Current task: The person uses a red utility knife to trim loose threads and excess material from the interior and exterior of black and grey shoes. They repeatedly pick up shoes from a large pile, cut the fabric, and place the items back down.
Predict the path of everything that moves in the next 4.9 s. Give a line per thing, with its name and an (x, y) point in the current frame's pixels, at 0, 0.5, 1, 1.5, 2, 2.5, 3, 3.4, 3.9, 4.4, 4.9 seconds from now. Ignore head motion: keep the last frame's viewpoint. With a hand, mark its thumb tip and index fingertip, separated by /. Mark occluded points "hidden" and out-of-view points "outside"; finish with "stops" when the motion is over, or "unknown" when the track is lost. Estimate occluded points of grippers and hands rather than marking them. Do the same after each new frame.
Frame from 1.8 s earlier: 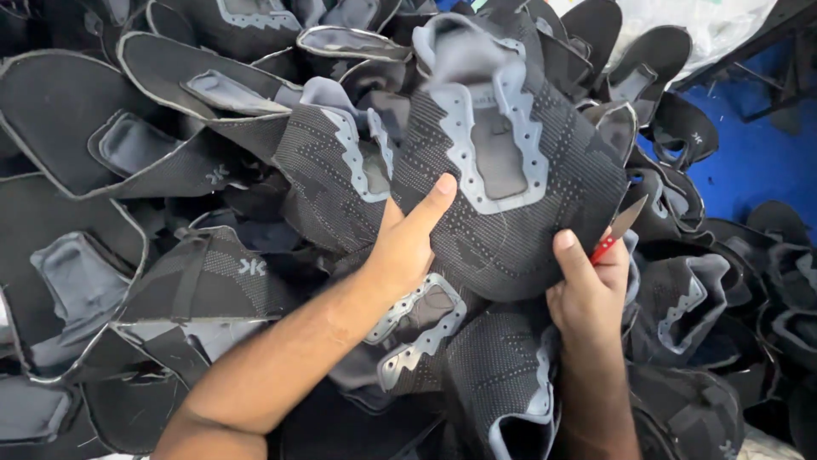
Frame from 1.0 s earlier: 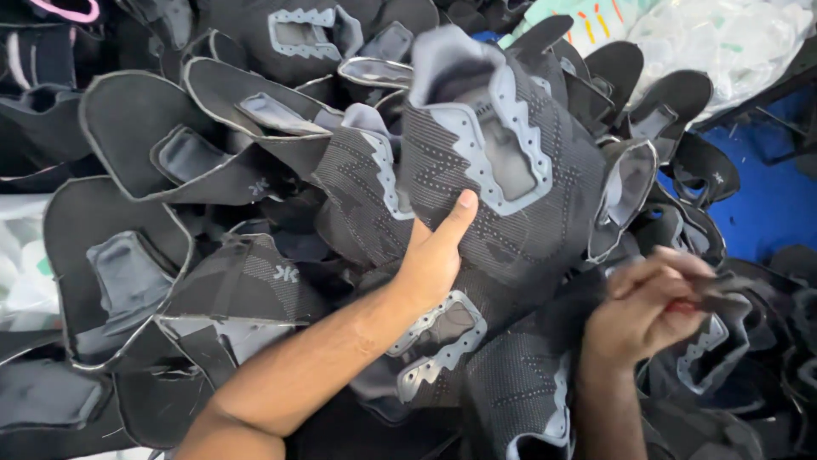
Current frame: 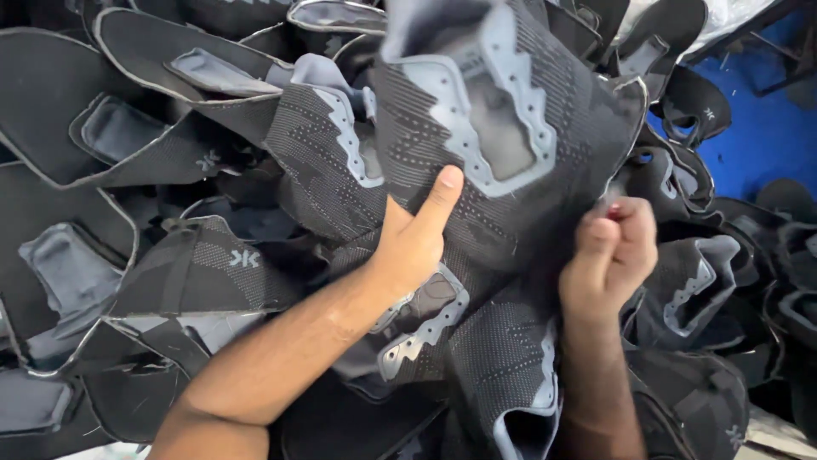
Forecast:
red-handled thread snips: (608, 208) (551, 220) (568, 218) (670, 202) hidden hidden hidden (788, 249) (785, 231) (758, 228) (744, 226)
black and grey knit shoe upper: (500, 134) (523, 128) (509, 126) (511, 131) (540, 149) (529, 345) hidden hidden hidden hidden hidden
black and grey knit shoe upper: hidden hidden hidden hidden hidden (533, 58) (533, 58) (533, 58) (521, 62) (426, 153) (368, 279)
left hand: (454, 173)/(458, 140) (474, 196)/(484, 181) (470, 197)/(476, 167) (473, 199)/(482, 166) (476, 204)/(488, 172) (509, 340)/(502, 303) (452, 107)/(444, 76) (598, 147)/(604, 95) (511, 117)/(503, 62) (458, 219)/(429, 184) (434, 452)/(403, 374)
right hand: (604, 214)/(600, 217) (532, 228)/(556, 228) (547, 223)/(578, 220) (667, 233)/(638, 208) (690, 249)/(654, 227) (722, 266)/(670, 239) (743, 253)/(686, 229) (811, 269)/(763, 231) (776, 226)/(726, 223) (745, 209)/(712, 223) (732, 207)/(698, 218)

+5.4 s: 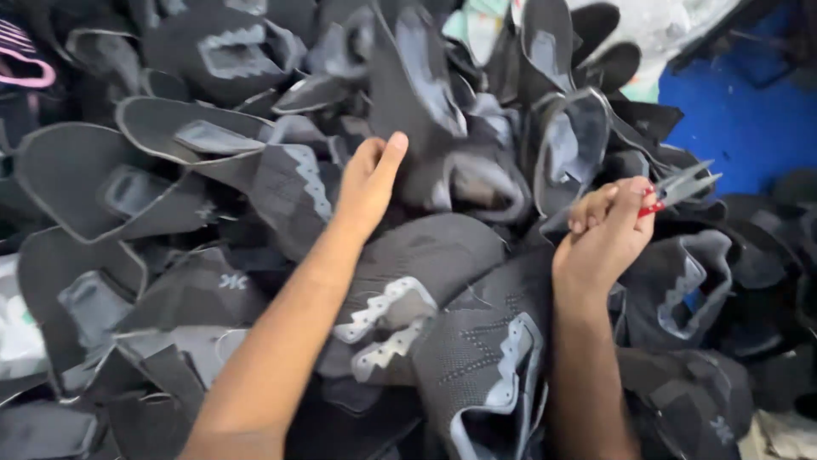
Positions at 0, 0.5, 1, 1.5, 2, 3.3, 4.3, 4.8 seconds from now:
red-handled thread snips: (666, 193) (685, 196) hidden hidden hidden hidden (405, 174) (402, 176)
black and grey knit shoe upper: (411, 83) (247, 52) (247, 52) (247, 52) (247, 52) hidden hidden hidden
black and grey knit shoe upper: (569, 153) (569, 153) (569, 153) (568, 126) (638, 114) (292, 116) (313, 119) (281, 117)
left hand: (410, 149)/(403, 138) (415, 162)/(422, 171) (407, 157)/(418, 165) (403, 167)/(414, 177) (414, 166)/(423, 168) (307, 151)/(364, 133) (326, 162)/(348, 131) (315, 160)/(337, 131)
right hand: (643, 181)/(618, 205) (666, 193)/(637, 201) (706, 95)/(686, 105) (531, 156)/(544, 154) outside/(814, 36) (426, 151)/(425, 140) (378, 165)/(403, 165) (383, 171)/(405, 171)

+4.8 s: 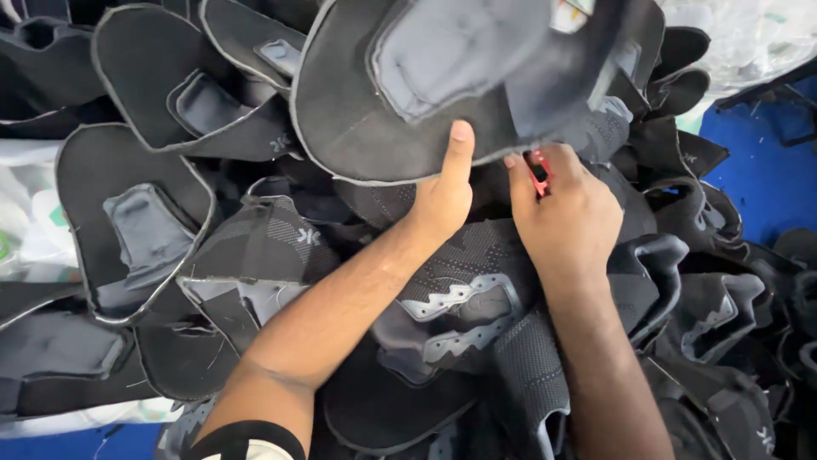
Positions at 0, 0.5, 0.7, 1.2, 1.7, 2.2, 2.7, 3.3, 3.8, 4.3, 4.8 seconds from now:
red-handled thread snips: (537, 170) (776, 218) (757, 224) (714, 239) (704, 246) (695, 253) (603, 257) (618, 258) (633, 259) (631, 272) (643, 267)
black and grey knit shoe upper: (460, 77) (575, 91) (623, 201) (615, 202) (632, 222) (569, 211) (515, 240) (523, 231) (519, 234) (533, 243) (531, 251)
left hand: (460, 129)/(481, 102) (487, 127)/(509, 132) (518, 167)/(531, 129) (476, 126)/(529, 112) (487, 274)/(566, 197) (491, 222)/(542, 212) (477, 220)/(522, 217) (476, 198)/(540, 190) (474, 211)/(528, 202) (498, 240)/(553, 227) (506, 264)/(546, 240)
right hand: (519, 159)/(541, 165) (709, 219)/(700, 241) (780, 257)/(703, 199) (685, 225)/(666, 221) (663, 243)/(653, 194) (649, 233)/(655, 208) (571, 250)/(563, 227) (678, 304)/(647, 264) (622, 253)/(646, 252) (605, 275)/(628, 260) (626, 277)/(630, 266)

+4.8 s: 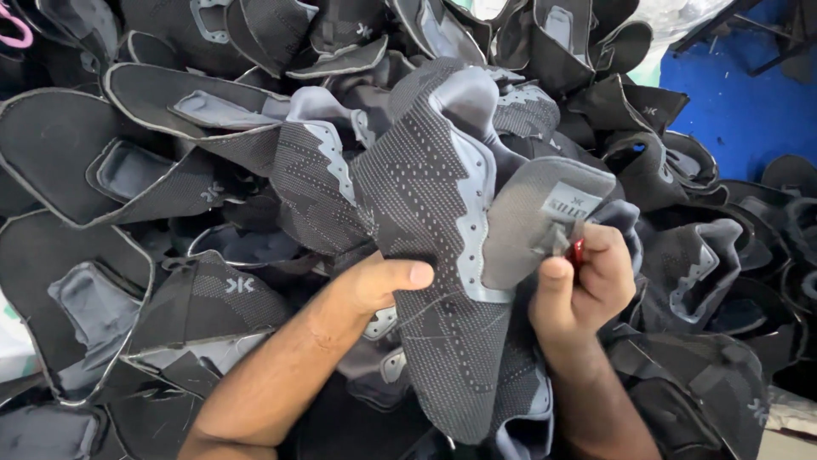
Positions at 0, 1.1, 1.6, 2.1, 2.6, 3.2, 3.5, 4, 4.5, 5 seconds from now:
red-handled thread snips: (568, 245) (556, 240) (561, 245) (553, 249) (553, 253) (682, 310) (552, 241) (561, 239) (562, 248) (568, 251)
black and grey knit shoe upper: (453, 249) (443, 245) (451, 251) (447, 247) (452, 248) (399, 178) (417, 181) (435, 193) (438, 192) (445, 194)
left hand: (423, 271)/(477, 231) (397, 242)/(467, 198) (418, 268)/(476, 228) (406, 252)/(474, 217) (414, 264)/(479, 223) (449, 248)/(451, 223) (409, 285)/(473, 231) (397, 226)/(451, 204) (402, 228)/(464, 212) (410, 235)/(461, 219)
right hand: (547, 262)/(561, 244) (547, 260)/(543, 234) (545, 260)/(561, 237) (547, 263)/(548, 253) (530, 263)/(556, 240) (655, 327)/(659, 280) (535, 243)/(556, 229) (537, 238)/(568, 234) (537, 242)/(571, 237) (539, 249)/(568, 240)

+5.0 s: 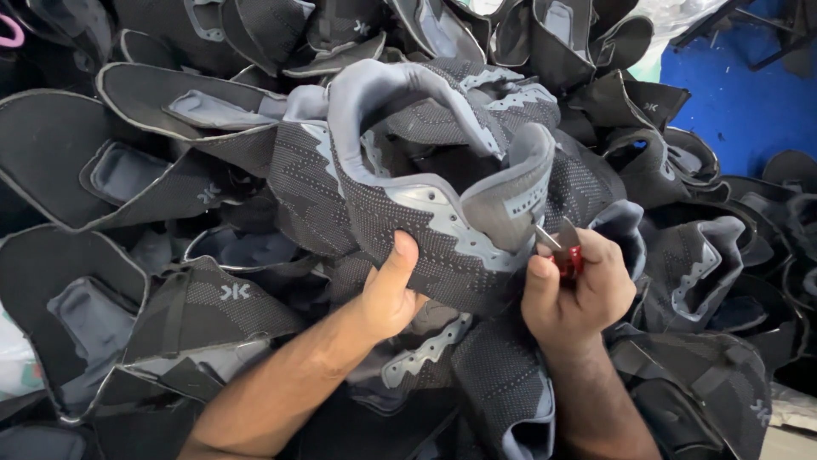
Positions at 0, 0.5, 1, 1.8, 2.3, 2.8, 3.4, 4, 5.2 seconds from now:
red-handled thread snips: (562, 250) (543, 250) (550, 255) (608, 236) (566, 311) (491, 284) (587, 229) (634, 286) (527, 212)
black and grey knit shoe upper: (437, 194) (433, 194) (446, 196) (444, 203) (442, 202) (405, 213) (413, 229) (475, 219) (430, 154)
left hand: (402, 237)/(454, 219) (401, 236)/(448, 216) (405, 233)/(467, 231) (358, 186)/(409, 165) (436, 239)/(451, 177) (429, 278)/(444, 197) (433, 275)/(450, 179) (450, 277)/(457, 207) (445, 241)/(445, 200)
right hand: (533, 248)/(562, 238) (525, 258)/(547, 239) (536, 260)/(551, 246) (577, 232)/(594, 226) (552, 247)/(545, 224) (482, 271)/(458, 244) (565, 204)/(555, 193) (597, 235)/(587, 230) (526, 218)/(538, 219)

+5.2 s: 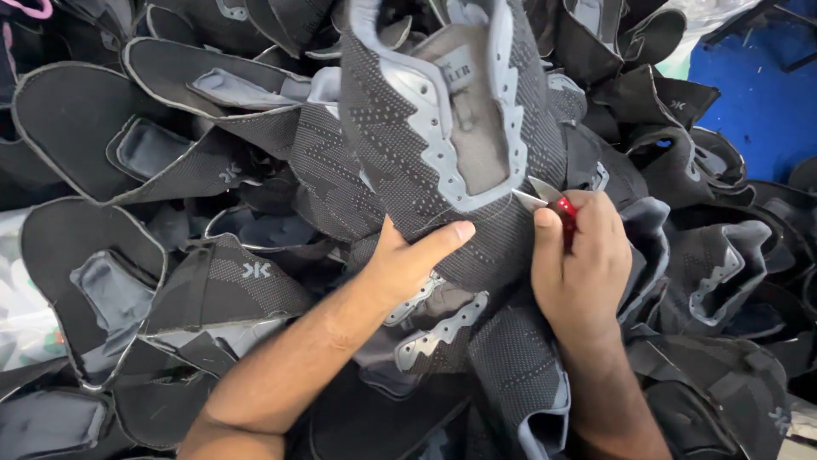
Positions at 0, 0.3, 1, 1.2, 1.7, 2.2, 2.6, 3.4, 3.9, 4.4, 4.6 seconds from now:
red-handled thread snips: (550, 204) (543, 211) (522, 215) (521, 214) (519, 220) (623, 214) (650, 313) (582, 274) (576, 246) (506, 217) (510, 213)
black and grey knit shoe upper: (453, 141) (469, 135) (462, 142) (459, 141) (469, 137) (481, 141) (577, 136) (431, 128) (444, 151) (405, 142) (411, 140)
left hand: (464, 230)/(466, 189) (477, 244)/(483, 203) (442, 202)/(464, 176) (473, 223)/(482, 200) (479, 237)/(486, 206) (458, 259)/(484, 203) (476, 230)/(470, 154) (428, 188)/(452, 166) (436, 198)/(453, 156) (413, 174)/(420, 142) (425, 185)/(438, 158)
right hand: (549, 210)/(560, 212) (530, 218)/(551, 217) (506, 226)/(534, 218) (506, 228)/(532, 223) (517, 229)/(526, 238) (567, 213)/(605, 175) (570, 251)/(600, 231) (526, 255)/(507, 236) (587, 266)/(557, 221) (492, 230)/(511, 222) (499, 223)/(517, 219)

